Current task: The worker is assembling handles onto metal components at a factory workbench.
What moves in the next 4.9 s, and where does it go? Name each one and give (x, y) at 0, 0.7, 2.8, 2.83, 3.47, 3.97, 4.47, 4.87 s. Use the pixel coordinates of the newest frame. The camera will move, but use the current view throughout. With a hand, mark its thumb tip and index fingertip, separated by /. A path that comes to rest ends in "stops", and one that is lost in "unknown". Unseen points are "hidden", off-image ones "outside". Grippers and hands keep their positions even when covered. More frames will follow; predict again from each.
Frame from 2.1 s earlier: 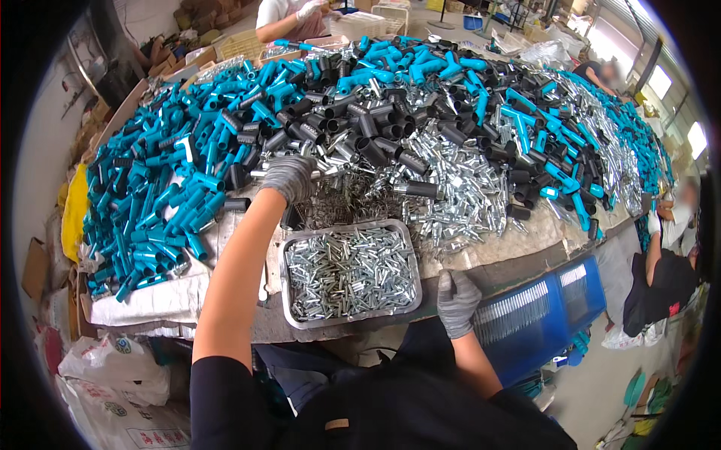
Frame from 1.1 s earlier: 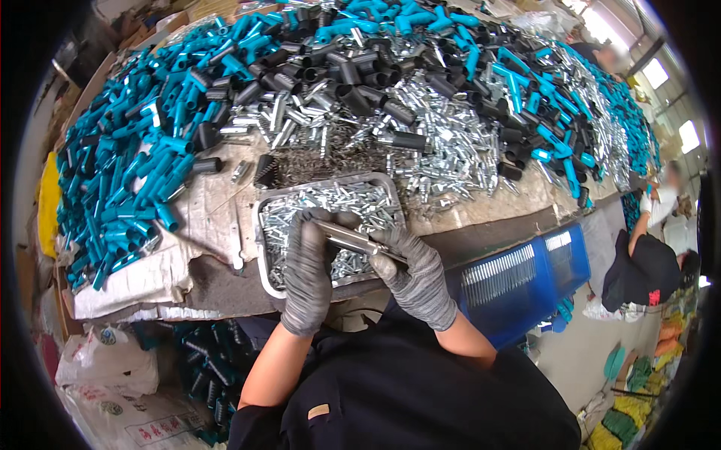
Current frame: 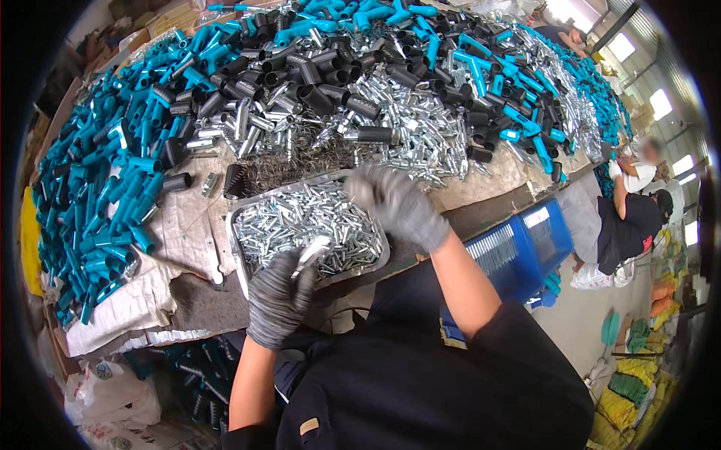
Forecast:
steel tube barrel: (309, 254) (286, 254) (290, 251) (289, 252) (365, 262) (316, 273) (341, 275) (334, 269)
flat steel bar: hidden hidden hidden hidden (478, 251) (356, 250) (374, 237) (362, 237)
left hand: (311, 271)/(303, 253) (294, 266)/(287, 258) (291, 259)/(288, 253) (291, 258)/(288, 252) (374, 274)/(366, 279) (335, 287)/(322, 278) (323, 291)/(324, 285) (327, 285)/(324, 279)
right hand: (352, 196)/(361, 187) (395, 118)/(389, 107) (498, 245)/(500, 246) (498, 246)/(501, 246) (482, 247)/(475, 244) (370, 233)/(357, 242) (385, 222)/(376, 228) (365, 230)/(355, 230)

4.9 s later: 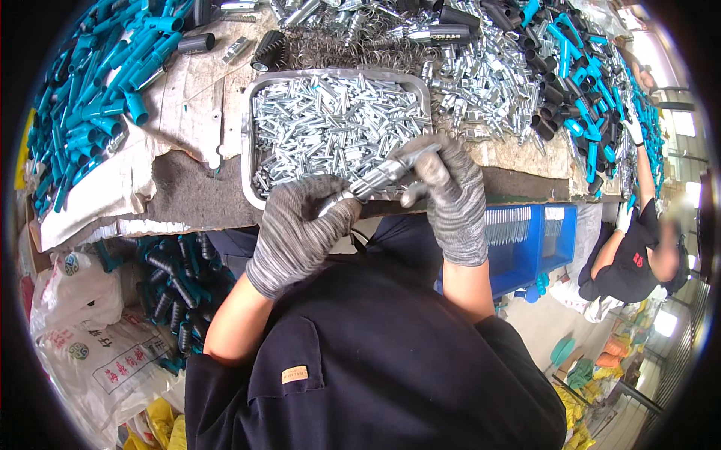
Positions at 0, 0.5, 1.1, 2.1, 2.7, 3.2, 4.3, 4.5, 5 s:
steel tube barrel: (366, 186) (360, 166) (356, 161) (335, 171) (368, 215) (343, 218) hidden hidden hidden
flat steel bar: (415, 157) (398, 144) hidden hidden hidden hidden hidden hidden hidden
teal slotted plastic sleeve: hidden hidden (128, 106) (459, 150) (440, 187) (398, 197) (310, 136) (310, 134) (321, 135)
left hand: (352, 203)/(347, 193) (344, 183)/(342, 172) (353, 163)/(350, 151) (337, 179)/(332, 170) (344, 206)/(352, 211) (344, 190)/(353, 198) (308, 164)/(301, 141) (307, 162)/(303, 139) (320, 165)/(307, 138)
right hand: (423, 151)/(406, 146) (415, 127)/(384, 130) (155, 123)/(139, 103) (444, 159)/(454, 126) (467, 164)/(450, 167) (448, 165)/(414, 176) (366, 146)/(370, 133) (360, 147)/(368, 129) (353, 146)/(352, 137)

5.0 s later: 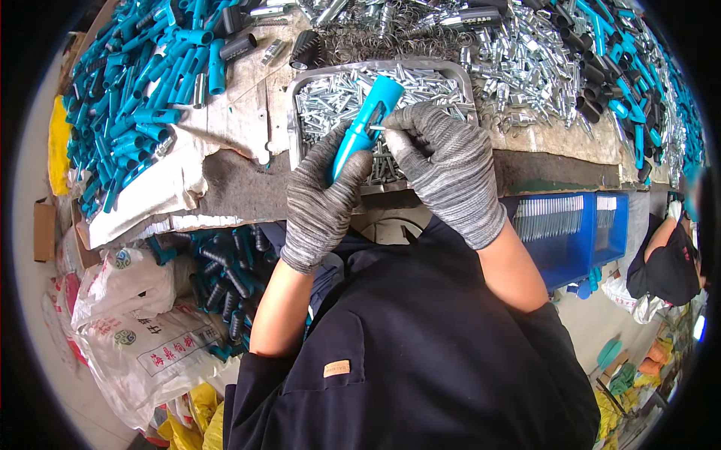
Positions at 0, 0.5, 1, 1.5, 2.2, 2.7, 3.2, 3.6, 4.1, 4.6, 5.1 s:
steel tube barrel: hidden hidden hidden hidden (440, 223) (431, 223) (425, 225) (455, 220) (447, 227) stops
teal slotted plastic sleeve: (365, 127) (371, 127) (376, 126) (454, 139) (425, 140) (408, 144) (406, 145) (448, 143) (429, 147) stops
left hand: (366, 156)/(353, 130) (374, 158)/(360, 131) (380, 157)/(359, 124) (425, 181)/(416, 157) (320, 133)/(313, 127) (358, 137)/(343, 124) (412, 145)/(397, 148) (323, 121)/(316, 112) (325, 122)/(320, 111) (324, 131)/(321, 117) (329, 118)/(319, 110)
right hand: (396, 136)/(395, 127) (401, 130)/(403, 124) (395, 133)/(402, 130) (481, 139)/(436, 118) (449, 135)/(414, 133) (423, 143)/(398, 139) (423, 153)/(400, 127) (454, 139)/(432, 135) (444, 140)/(419, 146) (447, 132)/(416, 155) (447, 128)/(400, 131)

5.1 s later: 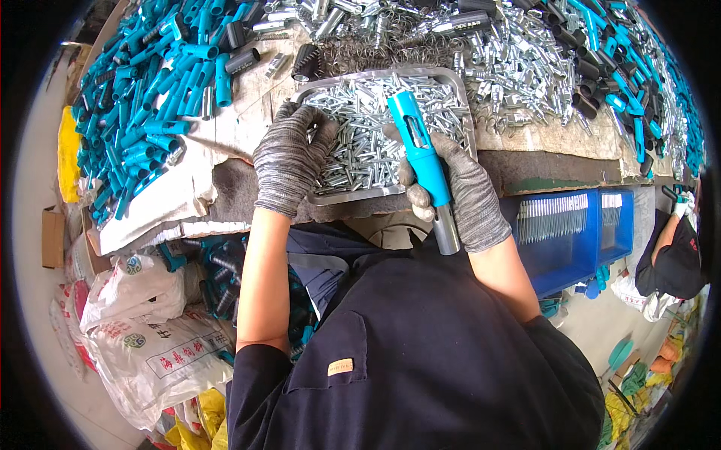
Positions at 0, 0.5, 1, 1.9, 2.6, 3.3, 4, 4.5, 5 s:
steel tube barrel: (445, 228) (442, 225) (440, 237) (481, 188) (452, 235) (463, 210) hidden hidden hidden
teal slotted plastic sleeve: (419, 148) (415, 146) (420, 150) (507, 103) (418, 193) (439, 147) (438, 153) (440, 158) (444, 165)
black ribbed grip sleeve: (241, 62) (241, 62) (241, 62) (237, 42) (397, 159) (433, 123) (434, 131) (435, 141) (439, 146)
left hand: (330, 128)/(319, 121) (365, 143)/(355, 129) (414, 167)/(382, 147) (263, 58)/(262, 37) (411, 134)/(398, 127) (279, 18)/(272, 11) (399, 54)/(404, 39) (212, 10)/(201, 15) (217, 9)/(186, 14)
right hand: (439, 132)/(396, 137) (439, 127)/(393, 138) (452, 134)/(393, 157) (536, 103)/(485, 95) (419, 165)/(397, 171) (443, 131)/(427, 124) (436, 151)/(430, 129) (441, 155)/(432, 138) (446, 157)/(434, 146)

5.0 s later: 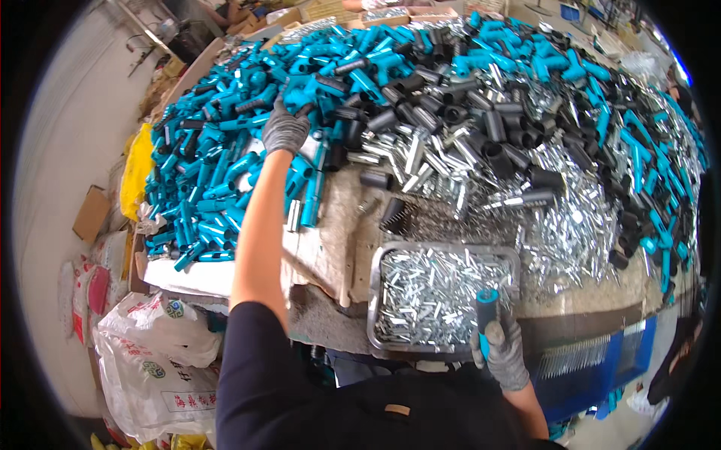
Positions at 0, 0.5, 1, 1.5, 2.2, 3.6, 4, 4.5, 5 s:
teal slotted plastic sleeve: (487, 325) (489, 317) (498, 334) (505, 330) (493, 346) (511, 351) (511, 348) (477, 365) (507, 346)
black ribbed grip sleeve: (487, 313) (505, 329) (522, 365) (531, 363) (515, 382) (541, 372) (552, 364) (507, 375) (536, 365)
teal and black pistol handle: (304, 94) (439, 237) (426, 240) (439, 238) (443, 294) (487, 268) (497, 248) (452, 296) (596, 254)
left hand: (311, 112)/(281, 103) (422, 244)/(423, 213) (417, 266)/(411, 225) (424, 262)/(414, 224) (438, 306)/(431, 270) (486, 243)/(494, 228) (465, 215)/(482, 204) (500, 262)/(499, 251) (596, 301)/(604, 256)
right hand: (491, 324)/(482, 304) (485, 326)/(487, 303) (486, 350)/(501, 315) (493, 345)/(507, 311) (476, 360)/(494, 318) (513, 352)/(477, 341) (522, 336)/(485, 333) (477, 357)/(469, 362) (479, 342)/(497, 319)

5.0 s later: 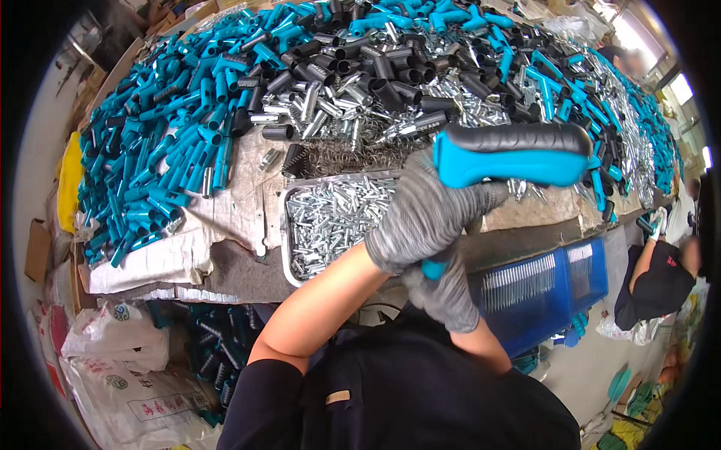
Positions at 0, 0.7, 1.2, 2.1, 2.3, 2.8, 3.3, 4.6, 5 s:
steel tube barrel: hidden (412, 236) (403, 227) (416, 233) (418, 250) (420, 256) (422, 258) (420, 283) (427, 286)
teal slotted plastic sleeve: (433, 268) (457, 247) (446, 242) (460, 242) (466, 257) (470, 261) (472, 261) (476, 255) (482, 266)
black ribbed grip sleeve: (433, 262) (495, 256) (482, 255) (494, 249) (505, 261) (508, 264) (512, 265) (519, 235) (526, 245)
teal and black pistol handle: (501, 156) (531, 263) (517, 268) (520, 256) (539, 265) (539, 271) (545, 270) (572, 219) (582, 230)
steel nozzle fitting: hidden hidden (311, 100) (376, 229) (383, 244) (387, 254) (379, 257) hidden hidden
left hand: (505, 188)/(502, 144) (296, 124)/(285, 110) (317, 98)/(306, 89) (376, 239)/(375, 219) (373, 260)/(377, 233) (384, 264)/(381, 242) (391, 266)/(384, 244) (397, 306)/(396, 292) (404, 299)/(403, 283)
right hand: (402, 267)/(415, 241) (443, 244)/(412, 223) (428, 235)/(403, 215) (419, 239)/(411, 217) (412, 262)/(412, 234) (428, 260)/(416, 240) (432, 260)/(420, 244) (421, 273)/(430, 262) (435, 276)/(438, 271)

